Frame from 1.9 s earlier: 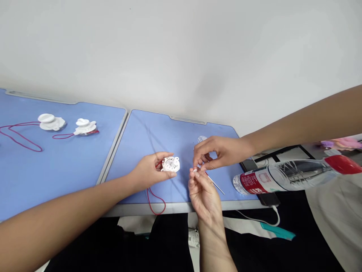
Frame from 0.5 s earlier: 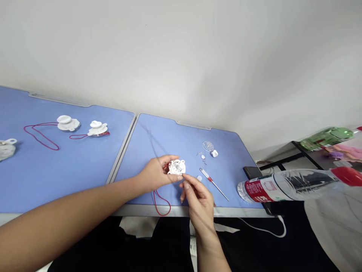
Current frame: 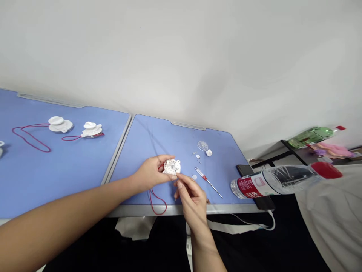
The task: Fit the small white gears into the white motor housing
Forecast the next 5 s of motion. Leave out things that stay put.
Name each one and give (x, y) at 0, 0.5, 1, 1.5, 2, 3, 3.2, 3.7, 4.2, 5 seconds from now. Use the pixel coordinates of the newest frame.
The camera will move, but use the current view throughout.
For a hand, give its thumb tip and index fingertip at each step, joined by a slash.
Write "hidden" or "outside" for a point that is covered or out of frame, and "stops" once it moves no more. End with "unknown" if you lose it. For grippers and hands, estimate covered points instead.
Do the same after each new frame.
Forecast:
right hand: (180, 183)/(176, 175) (182, 194)/(176, 186) (180, 196)/(172, 189) (178, 197)/(172, 189) (178, 193)/(171, 187) (176, 179)/(173, 177) (179, 179)/(176, 178) (180, 186)/(177, 185) (184, 182)/(180, 178) (179, 178)/(176, 178)

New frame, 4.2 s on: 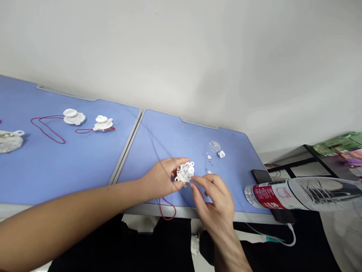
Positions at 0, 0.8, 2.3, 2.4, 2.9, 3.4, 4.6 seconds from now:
white motor housing with red wire: (184, 172) (184, 172) (185, 177) (185, 177) (184, 177) (184, 177) (182, 165)
left hand: (184, 182)/(191, 161) (182, 181)/(190, 164) (184, 183)/(190, 172) (185, 183)/(190, 172) (185, 184)/(190, 175) (183, 181)/(187, 180) (181, 175)/(185, 156)
right hand: (195, 184)/(191, 180) (190, 180)/(186, 179) (192, 182)/(192, 182) (192, 181)/(192, 182) (191, 183)/(191, 184) (190, 183)/(187, 183) (199, 158)/(198, 161)

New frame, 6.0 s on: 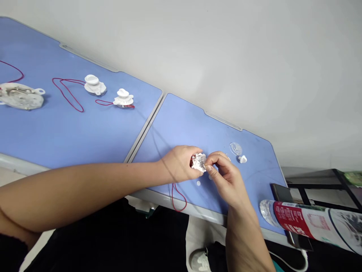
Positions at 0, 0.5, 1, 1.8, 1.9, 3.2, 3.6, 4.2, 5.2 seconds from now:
white motor housing with red wire: (198, 162) (197, 162) (197, 159) (197, 158) stops
small white gear: (199, 183) (199, 183) (199, 183) (199, 183) (199, 183) (199, 183) (194, 179) (187, 174) (186, 173)
left hand: (201, 172)/(203, 163) (201, 171)/(201, 162) (198, 169)/(203, 155) (198, 171)/(201, 151) (198, 171)/(202, 150) (198, 168)/(200, 148) (195, 165)/(200, 145) (195, 165)/(199, 146) (197, 168)/(200, 148)
right hand: (207, 164)/(206, 169) (207, 165)/(205, 169) (206, 168)/(201, 164) (213, 179)/(210, 174) (213, 178)/(209, 174) (200, 178)/(194, 177) (192, 173)/(186, 172) (192, 175)/(190, 176) (212, 180)/(210, 175)

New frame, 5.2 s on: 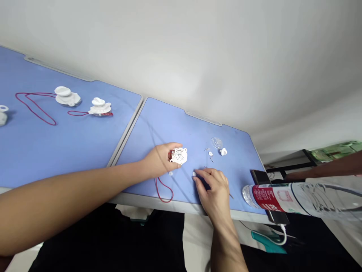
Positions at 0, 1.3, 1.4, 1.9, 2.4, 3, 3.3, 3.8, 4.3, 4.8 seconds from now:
white motor housing with red wire: (179, 156) (183, 159) stops
small white gear: (194, 175) (193, 160) (191, 162) (188, 164) (189, 164) (189, 165) (189, 165) (188, 166) (187, 167) (190, 166)
left hand: (180, 167)/(183, 148) (185, 170)/(188, 151) (186, 171)/(189, 153) stops
right hand: (196, 176)/(194, 172) (195, 161)/(194, 161) (192, 162)/(192, 162) (190, 165)/(189, 165) (191, 165)/(189, 166) (192, 166)/(190, 166) (191, 166)/(190, 166) (190, 167)/(189, 167) (188, 168)/(187, 166) (193, 165)/(192, 165)

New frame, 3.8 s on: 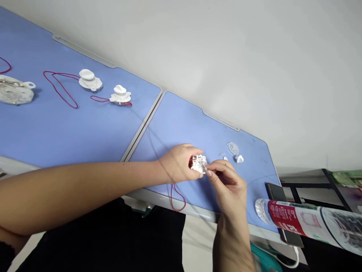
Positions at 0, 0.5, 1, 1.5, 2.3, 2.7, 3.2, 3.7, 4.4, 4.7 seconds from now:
small white gear: (205, 168) (204, 169) (206, 168) (205, 171) (202, 171) (201, 169) (213, 166) (208, 169) (207, 171) (205, 171)
left hand: (200, 175)/(205, 157) (199, 174)/(206, 157) (199, 174)/(204, 156) (200, 174)/(204, 155) (203, 172)/(202, 151) (201, 170)/(200, 149) (204, 172)/(203, 152) (204, 175)/(205, 155) (201, 175)/(204, 158) (201, 175)/(206, 159)
right hand: (207, 170)/(206, 170) (205, 170)/(204, 169) (210, 168)/(208, 168) (208, 169)/(211, 170) (204, 169)/(207, 172) (203, 172)/(202, 170) (212, 170)/(213, 168) (209, 171)/(209, 167) (206, 172)/(208, 170) (205, 172)/(207, 170)

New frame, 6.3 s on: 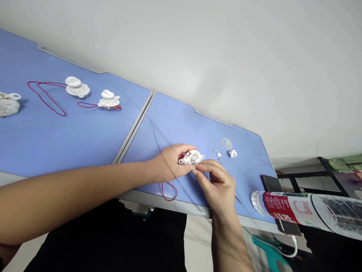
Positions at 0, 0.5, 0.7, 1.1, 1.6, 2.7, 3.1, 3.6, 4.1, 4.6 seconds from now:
small white gear: (178, 173) (178, 173) (178, 173) (178, 173) (178, 173) (178, 173) (177, 172) (181, 173) (195, 161) (191, 160)
left hand: (194, 168)/(198, 154) (193, 169)/(198, 157) (194, 170)/(198, 159) (193, 170)/(198, 159) (196, 170)/(199, 158) (196, 148)/(196, 151) (193, 141)/(194, 149) (194, 140)/(195, 148) (193, 141)/(195, 151) (197, 144)/(195, 156)
right hand: (195, 169)/(194, 170) (194, 169)/(193, 169) (194, 170)/(193, 169) (194, 170)/(192, 171) (195, 169)/(193, 169) (201, 165)/(198, 165) (181, 174)/(176, 172) (186, 172)/(182, 177) (200, 163)/(195, 167) (195, 161)/(190, 164)

